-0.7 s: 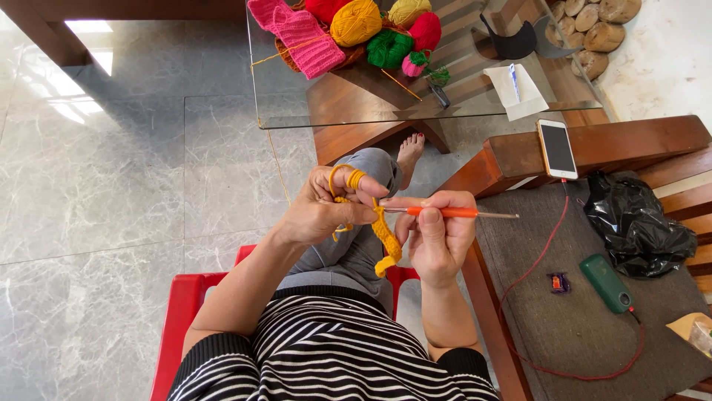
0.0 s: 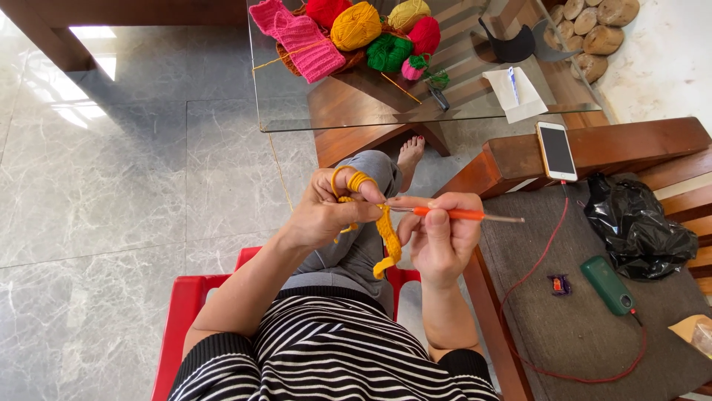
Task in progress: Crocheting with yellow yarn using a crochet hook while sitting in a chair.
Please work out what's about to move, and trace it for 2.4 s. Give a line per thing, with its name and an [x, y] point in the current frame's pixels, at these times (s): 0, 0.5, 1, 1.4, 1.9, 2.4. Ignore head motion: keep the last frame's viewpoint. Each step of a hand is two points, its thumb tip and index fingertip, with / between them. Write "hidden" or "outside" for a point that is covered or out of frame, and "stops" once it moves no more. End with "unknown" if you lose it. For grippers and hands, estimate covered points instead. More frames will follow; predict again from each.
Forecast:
orange-handled crochet hook: [454, 214] [429, 197] [442, 203] [430, 202] [440, 206] [424, 214]
yellow crochet strip with working yarn: [388, 236] [404, 225] [422, 229] [412, 231] [410, 224] [398, 223]
left hand: [384, 214]/[381, 196] [397, 208]/[382, 149] [359, 179]/[355, 137] [331, 202]/[361, 157] [395, 211]/[375, 146] [391, 202]/[353, 131]
right hand: [439, 210]/[440, 206] [418, 196]/[414, 194] [442, 201]/[436, 198] [427, 202]/[422, 198] [427, 205]/[426, 199] [403, 205]/[407, 198]

